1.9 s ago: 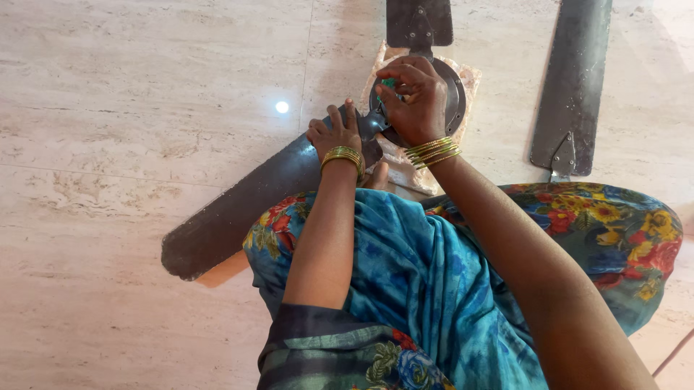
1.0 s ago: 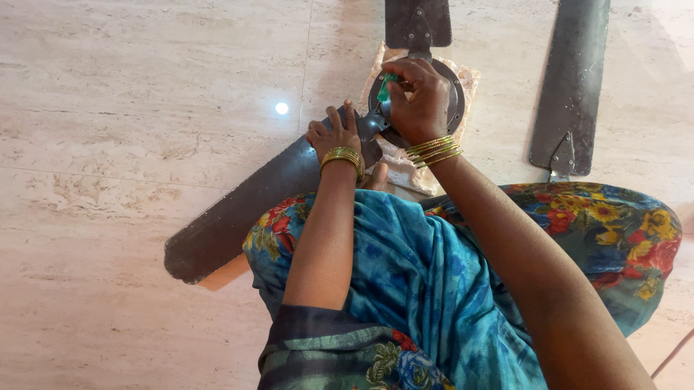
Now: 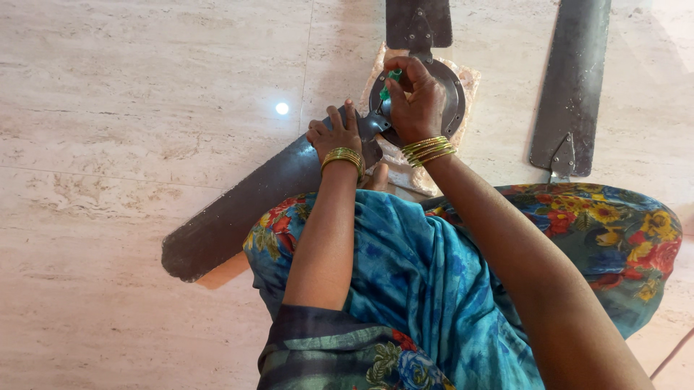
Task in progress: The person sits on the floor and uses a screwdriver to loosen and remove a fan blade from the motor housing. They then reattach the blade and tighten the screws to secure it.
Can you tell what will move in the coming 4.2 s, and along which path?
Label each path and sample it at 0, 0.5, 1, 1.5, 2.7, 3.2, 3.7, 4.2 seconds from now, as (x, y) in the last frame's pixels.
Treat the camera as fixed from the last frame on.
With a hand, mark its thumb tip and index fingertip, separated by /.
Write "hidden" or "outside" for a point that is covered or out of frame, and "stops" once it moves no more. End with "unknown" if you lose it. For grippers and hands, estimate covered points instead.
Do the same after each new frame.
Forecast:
green-handled screwdriver: (386, 91) (396, 103) (404, 103) (412, 123) (466, 156) (474, 130) (516, 181) (512, 188)
dark brown fan blade: (264, 195) (266, 194) (268, 191) (272, 186) (264, 190) (274, 188) (282, 191) (281, 190)
left hand: (356, 167)/(346, 98) (358, 158)/(349, 100) (357, 150)/(351, 92) (365, 160)/(361, 94) (368, 181)/(379, 115) (358, 182)/(367, 96) (361, 182)/(338, 90) (357, 178)/(329, 90)
right hand: (388, 82)/(389, 65) (386, 105)/(386, 102) (389, 98)/(389, 96) (394, 126)/(398, 110) (410, 139)/(416, 142) (461, 137)/(465, 135) (462, 177)/(468, 176) (457, 189)/(464, 185)

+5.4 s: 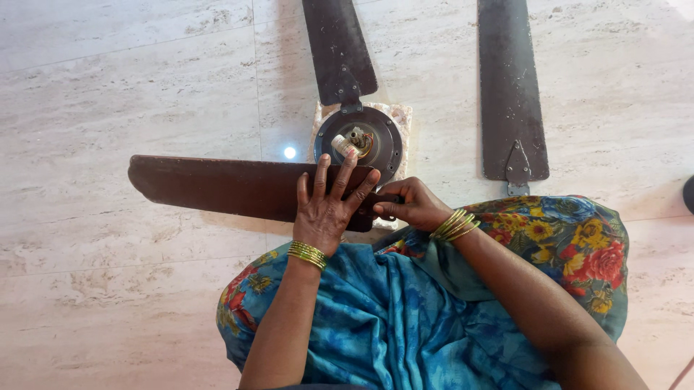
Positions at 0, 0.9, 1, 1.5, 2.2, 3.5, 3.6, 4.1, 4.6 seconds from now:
green-handled screwdriver: hidden (462, 169) (462, 169) (464, 172) (462, 196) (431, 140) (410, 117) (355, 92) (352, 95)
dark brown fan blade: (260, 190) (464, 47) (472, 50) (478, 56) (475, 65) (456, 61) stops
left hand: (337, 204)/(376, 174) (339, 197)/(331, 144) (340, 198)/(332, 146) (341, 201)/(330, 151) (338, 205)/(330, 158) (352, 193)/(318, 145) stops
right hand: (375, 209)/(371, 206) (482, 112)/(476, 121) (486, 113)/(478, 123) (492, 119)/(483, 130) (481, 148)/(488, 155) (434, 131)/(432, 98) (409, 110)/(407, 76) (353, 96)/(355, 74) (350, 99)/(351, 79)

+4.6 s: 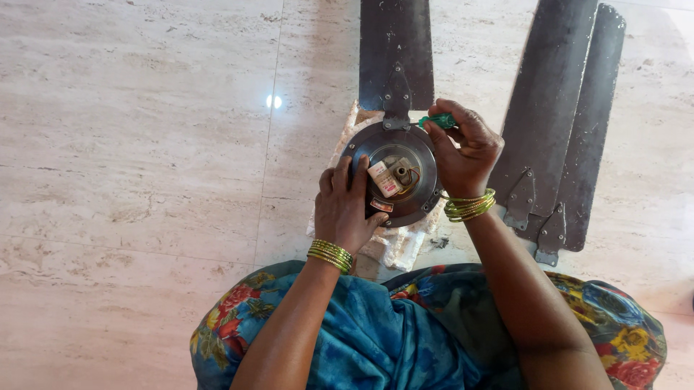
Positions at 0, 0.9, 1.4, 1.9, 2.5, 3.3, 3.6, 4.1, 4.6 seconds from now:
green-handled screwdriver: (433, 121) (430, 122) (428, 124) (424, 125) (414, 114) (417, 119) (413, 121) (414, 124) (420, 117)
right hand: (427, 124)/(439, 102) (428, 122)/(441, 99) (425, 124)/(436, 99) (418, 125)/(431, 99) (407, 119)/(412, 85) (413, 120)/(426, 103) (417, 124)/(419, 103) (411, 120)/(419, 99) (418, 114)/(433, 100)

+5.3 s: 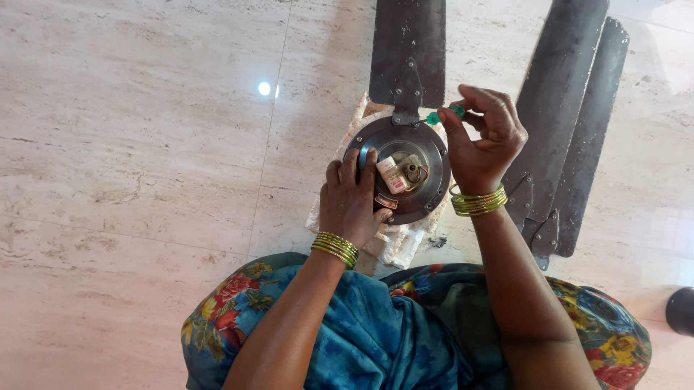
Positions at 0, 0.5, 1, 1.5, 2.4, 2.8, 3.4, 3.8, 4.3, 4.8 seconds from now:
right hand: (440, 109)/(458, 91) (450, 105)/(446, 88) (437, 115)/(442, 96) (447, 109)/(456, 93) (440, 110)/(453, 97) (444, 107)/(449, 92) (438, 115)/(448, 99) (437, 115)/(450, 95) (435, 119)/(450, 100) (437, 115)/(456, 96)

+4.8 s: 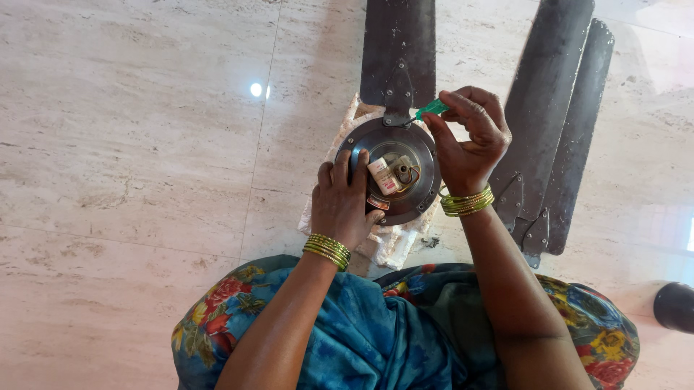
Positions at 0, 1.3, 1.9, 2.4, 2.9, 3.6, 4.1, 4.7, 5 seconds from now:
green-handled screwdriver: (428, 109) (429, 110) (429, 109) (432, 108) (432, 109) (461, 96) hidden hidden hidden
right hand: (425, 115)/(444, 96) (440, 113)/(448, 91) (438, 106)/(446, 89) (443, 104)/(450, 87) (439, 106)/(448, 90) (486, 91)/(490, 80) (409, 122)/(413, 113) stops

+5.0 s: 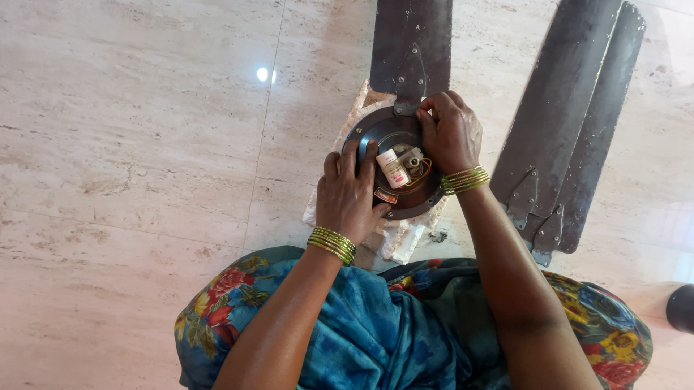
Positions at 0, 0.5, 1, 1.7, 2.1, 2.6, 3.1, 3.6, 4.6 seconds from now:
green-handled screwdriver: hidden hidden (525, 238) (506, 163) (469, 112) (429, 115) (431, 113) (427, 113) (418, 99)
small metal screw: (418, 109) (467, 144) hidden hidden hidden hidden hidden hidden hidden
right hand: (419, 110)/(426, 108) (472, 138)/(474, 139) (443, 215)/(451, 212) (511, 149)/(517, 118) (472, 114)/(482, 88) (429, 118)/(450, 99) (430, 115)/(450, 97) (430, 113)/(446, 88) (421, 96)/(427, 56)

